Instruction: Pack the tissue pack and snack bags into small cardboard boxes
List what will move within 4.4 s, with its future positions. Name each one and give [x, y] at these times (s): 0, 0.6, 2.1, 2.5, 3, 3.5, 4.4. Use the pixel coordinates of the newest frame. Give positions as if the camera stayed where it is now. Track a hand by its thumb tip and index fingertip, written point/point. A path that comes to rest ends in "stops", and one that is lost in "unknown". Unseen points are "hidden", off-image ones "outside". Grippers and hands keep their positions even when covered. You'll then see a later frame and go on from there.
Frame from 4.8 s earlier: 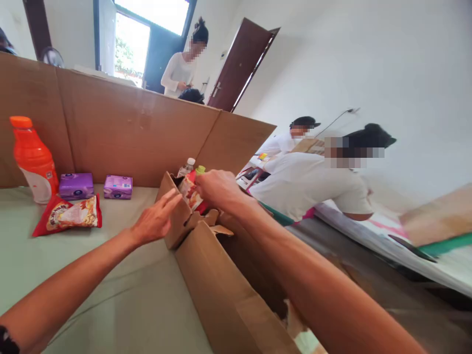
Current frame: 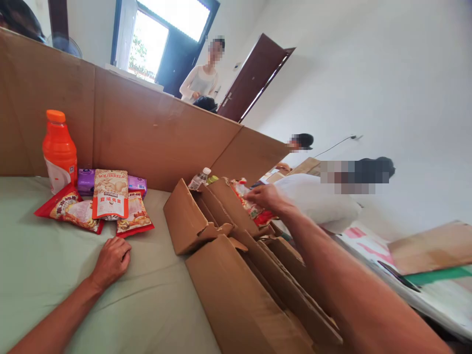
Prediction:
large red rice cracker bag: [249, 202] [134, 167] hidden hidden [92, 179] stops
red snack pouch: hidden hidden hidden [321, 248] [315, 272] [416, 230] [140, 181]
left hand: [125, 250]/[129, 254] [124, 251]/[128, 254] [301, 252]/[318, 260] [311, 267]/[305, 260] [307, 274]/[301, 265] [300, 274]/[301, 266] [224, 210]/[240, 207]
right hand: [239, 193]/[245, 197] [151, 159]/[151, 163] [351, 271]/[325, 268] [309, 269]/[304, 269] [319, 269]/[304, 269] [406, 208]/[375, 202] [255, 194]/[255, 198]

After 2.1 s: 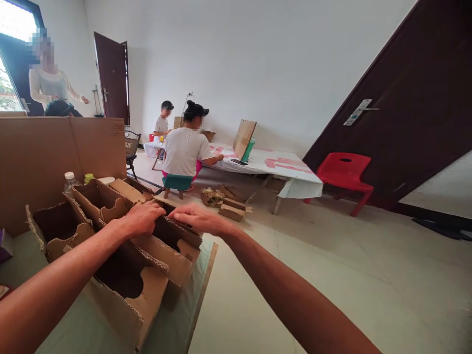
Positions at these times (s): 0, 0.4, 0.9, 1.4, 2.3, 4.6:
red snack pouch: hidden [164, 207] [171, 227] [134, 187] outside outside
left hand: [151, 222]/[164, 218] [162, 228]/[160, 223] [161, 236]/[158, 230] [106, 269]/[113, 256] [50, 245]/[67, 229] [99, 215]/[104, 208]
right hand: [173, 216]/[167, 222] [169, 227]/[169, 227] [172, 222]/[169, 227] [115, 177]/[123, 174] [103, 197]/[108, 199] unknown

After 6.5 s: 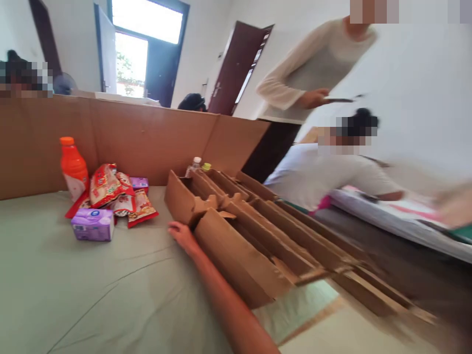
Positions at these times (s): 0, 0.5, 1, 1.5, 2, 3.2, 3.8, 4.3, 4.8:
purple tissue pack: [93, 224] [93, 224] [93, 224] [93, 224] [93, 224] [125, 197] [63, 300] [58, 296] [88, 286]
small brown cardboard box: [240, 256] [240, 256] [240, 256] [225, 273] [104, 310] [93, 286] [89, 301] [89, 295] [100, 287]
right hand: [163, 224]/[164, 224] [138, 233]/[137, 223] [177, 253]/[169, 236] [238, 287]/[229, 274] [174, 312]/[162, 277] [148, 206]/[153, 186] [94, 299]/[85, 265] [97, 298]/[80, 268] [122, 286]/[109, 272]

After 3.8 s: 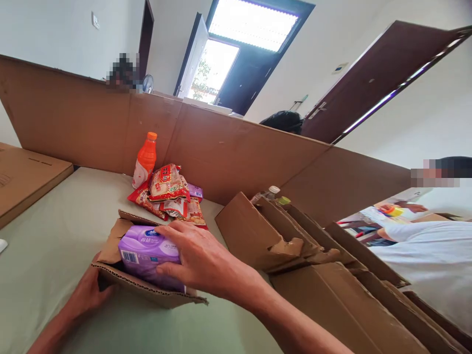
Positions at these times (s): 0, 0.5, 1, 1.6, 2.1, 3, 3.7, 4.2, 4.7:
purple tissue pack: [151, 257] [138, 251] [150, 256] [170, 247] [170, 247] hidden hidden hidden hidden
small brown cardboard box: [147, 267] [146, 262] [155, 261] [162, 258] [169, 260] [83, 239] [36, 163] hidden hidden
small brown cardboard box: [254, 234] [254, 234] [254, 234] [254, 234] [254, 234] [254, 234] [254, 234] [254, 234] [264, 227]
left hand: [117, 278]/[117, 252] [118, 279]/[118, 254] [116, 278]/[119, 257] [116, 271]/[112, 236] [131, 242]/[130, 217] [63, 266]/[68, 241] [31, 166]/[23, 160] unknown
right hand: [161, 269]/[154, 238] [157, 269]/[145, 237] [173, 271]/[161, 253] [201, 268]/[192, 239] [192, 266]/[195, 231] [124, 230]/[118, 219] [56, 163]/[59, 147] [91, 212]/[92, 206] [278, 234]/[275, 233]

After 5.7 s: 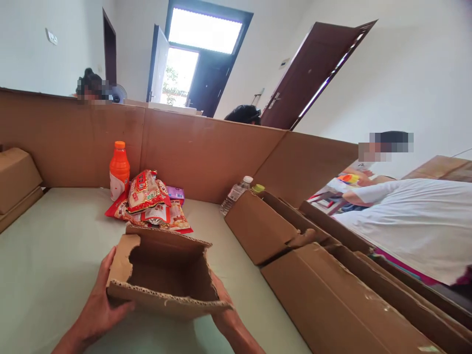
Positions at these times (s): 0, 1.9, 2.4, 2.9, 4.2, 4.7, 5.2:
large red rice cracker bag: [145, 191] hidden [138, 247] [149, 262] [147, 275] [141, 280] [139, 280]
small brown cardboard box: [164, 272] [153, 273] [152, 271] [150, 270] [157, 273] [155, 268] [156, 269]
left hand: [131, 296]/[113, 250] [110, 273]/[105, 264] unknown

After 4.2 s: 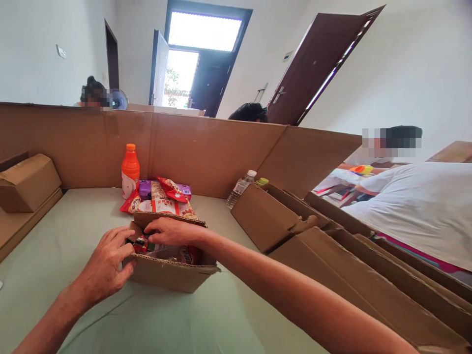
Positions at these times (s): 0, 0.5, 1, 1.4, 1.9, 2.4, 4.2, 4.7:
large red rice cracker bag: [166, 253] [161, 257] [162, 251] [171, 236] [171, 236] hidden hidden hidden
small brown cardboard box: [171, 259] [167, 253] [169, 253] [170, 251] [173, 254] [168, 253] outside hidden
left hand: [127, 257]/[131, 262] [122, 269]/[135, 269] [126, 266]/[137, 269] [127, 265]/[143, 248] [136, 253]/[132, 228] [136, 252]/[144, 235] outside unknown
right hand: [150, 241]/[143, 240] [138, 238]/[138, 239] [144, 237]/[133, 220] [212, 232]/[207, 235] [214, 247]/[202, 244] [195, 260]/[186, 241] [89, 276]/[83, 255] [104, 288]/[94, 275]

